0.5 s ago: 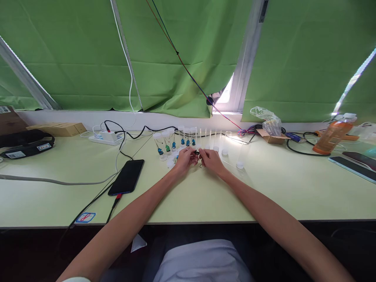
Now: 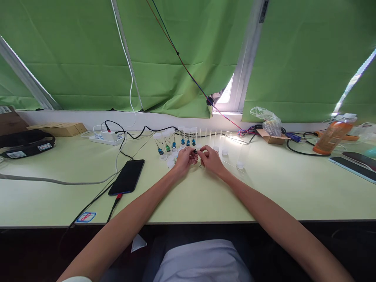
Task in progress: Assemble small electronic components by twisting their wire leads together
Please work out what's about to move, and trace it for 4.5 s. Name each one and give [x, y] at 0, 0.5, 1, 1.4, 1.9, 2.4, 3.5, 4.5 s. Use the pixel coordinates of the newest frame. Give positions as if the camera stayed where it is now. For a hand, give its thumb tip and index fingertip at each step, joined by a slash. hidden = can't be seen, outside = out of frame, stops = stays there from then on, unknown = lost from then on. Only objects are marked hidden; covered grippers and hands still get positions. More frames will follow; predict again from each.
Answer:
black component with thin leads: [196, 153] [196, 153] [198, 151] [199, 151] [199, 152] [207, 161] [198, 161] [200, 160]
left hand: [196, 150]/[194, 152] [196, 149]/[194, 152] [199, 146]/[197, 150] [199, 148]/[196, 152] [199, 147]/[196, 151] [201, 158]/[197, 161] [195, 145]/[194, 149] [201, 138]/[206, 132]
right hand: [197, 151]/[200, 154] [198, 149]/[201, 155] [198, 151]/[200, 152] [197, 151]/[201, 154] [197, 150]/[201, 156] [205, 145]/[207, 154] [200, 150]/[196, 147] [202, 149]/[200, 152]

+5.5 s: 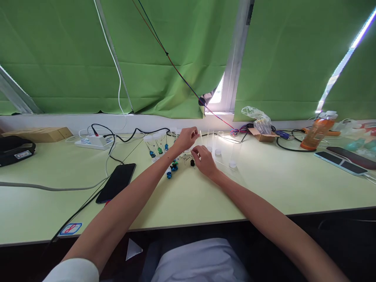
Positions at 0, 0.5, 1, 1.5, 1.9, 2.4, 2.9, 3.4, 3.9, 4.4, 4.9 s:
black component with thin leads: [193, 162] [193, 164] [193, 164] [194, 164] [193, 163] [194, 155] [191, 156] [187, 156] stops
clear plastic tube: [199, 139] [190, 140] [187, 151] [190, 156] [188, 156] [188, 156] [189, 157] stops
left hand: [199, 135]/[198, 138] [189, 144]/[185, 145] [192, 155]/[191, 145] [191, 156]/[198, 148] [185, 154]/[190, 144] [183, 159]/[189, 152] [186, 160]/[192, 153] [187, 159]/[192, 152] [189, 159]/[193, 151] stops
right hand: [194, 152]/[193, 155] [194, 151]/[193, 153] [196, 151]/[196, 153] [195, 150]/[198, 152] [198, 147]/[201, 151] [205, 143]/[207, 146] [204, 143]/[206, 146] [199, 145]/[200, 147] [199, 145]/[201, 146] [199, 145]/[201, 147] [197, 146]/[198, 148]

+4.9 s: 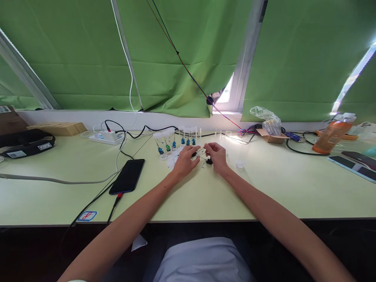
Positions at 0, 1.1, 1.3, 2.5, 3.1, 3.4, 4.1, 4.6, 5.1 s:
left hand: [198, 156]/[202, 148] [198, 155]/[202, 147] [198, 155]/[202, 147] [196, 154]/[201, 147] [195, 154]/[200, 148] [197, 155]/[203, 150] [196, 156]/[203, 151] [196, 156]/[203, 152] [197, 148]/[196, 139]
right hand: [205, 144]/[206, 146] [203, 145]/[206, 149] [203, 145]/[205, 149] [203, 147]/[199, 150] [201, 148]/[200, 155] [199, 150]/[199, 158] [199, 152]/[200, 159] [199, 152]/[200, 159] [205, 145]/[201, 150]

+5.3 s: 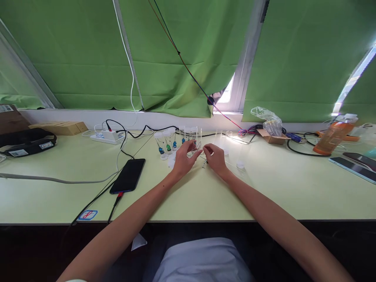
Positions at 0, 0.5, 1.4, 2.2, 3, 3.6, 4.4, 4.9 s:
right hand: [205, 148]/[203, 150] [206, 162]/[201, 159] [201, 163]/[199, 164] [202, 161]/[199, 162] [202, 160]/[198, 159] [202, 161]/[197, 158] [200, 155]/[197, 156] [207, 136]/[204, 136]

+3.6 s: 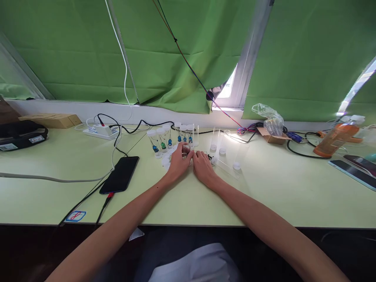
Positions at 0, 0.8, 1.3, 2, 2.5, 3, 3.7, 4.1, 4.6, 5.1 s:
left hand: [193, 151]/[190, 145] [193, 151]/[190, 146] [193, 152]/[190, 146] [194, 152]/[190, 148] [194, 152]/[191, 149] [195, 152]/[191, 148] [187, 147]/[190, 151] [181, 147]/[178, 156] stops
right hand: [197, 161]/[192, 158] [195, 155]/[192, 156] [203, 137]/[199, 136] [188, 136]/[187, 138] [188, 139]/[189, 141] [189, 137]/[190, 140] [188, 143]/[187, 141] stops

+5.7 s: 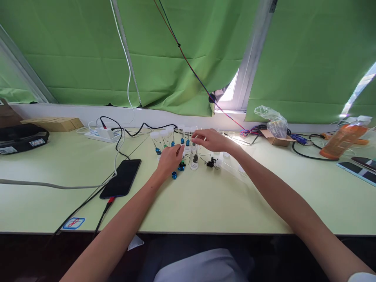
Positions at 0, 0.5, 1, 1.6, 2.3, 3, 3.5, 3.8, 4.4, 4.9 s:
black component with thin leads: [196, 158] [195, 158] [195, 158] [193, 155] [192, 155] [187, 153] [186, 151] [186, 151] hidden hidden
clear plastic tube: [194, 157] [195, 157] [194, 157] [193, 153] [193, 151] stops
white tube cap: hidden [186, 148] [192, 146] [198, 143] stops
left hand: [184, 146]/[181, 157] [184, 143]/[189, 145] [190, 148]/[190, 142] [200, 156]/[196, 154] [199, 156]/[195, 155] [194, 152]/[193, 150] [193, 152]/[193, 148] stops
right hand: [192, 140]/[193, 143] [194, 140]/[192, 139] [193, 146]/[190, 146] [197, 138]/[196, 138] [194, 147]/[191, 143] [196, 148]/[189, 143] [196, 149]/[191, 145] [196, 149]/[191, 144] [197, 149]/[195, 145] [195, 147]/[200, 148]

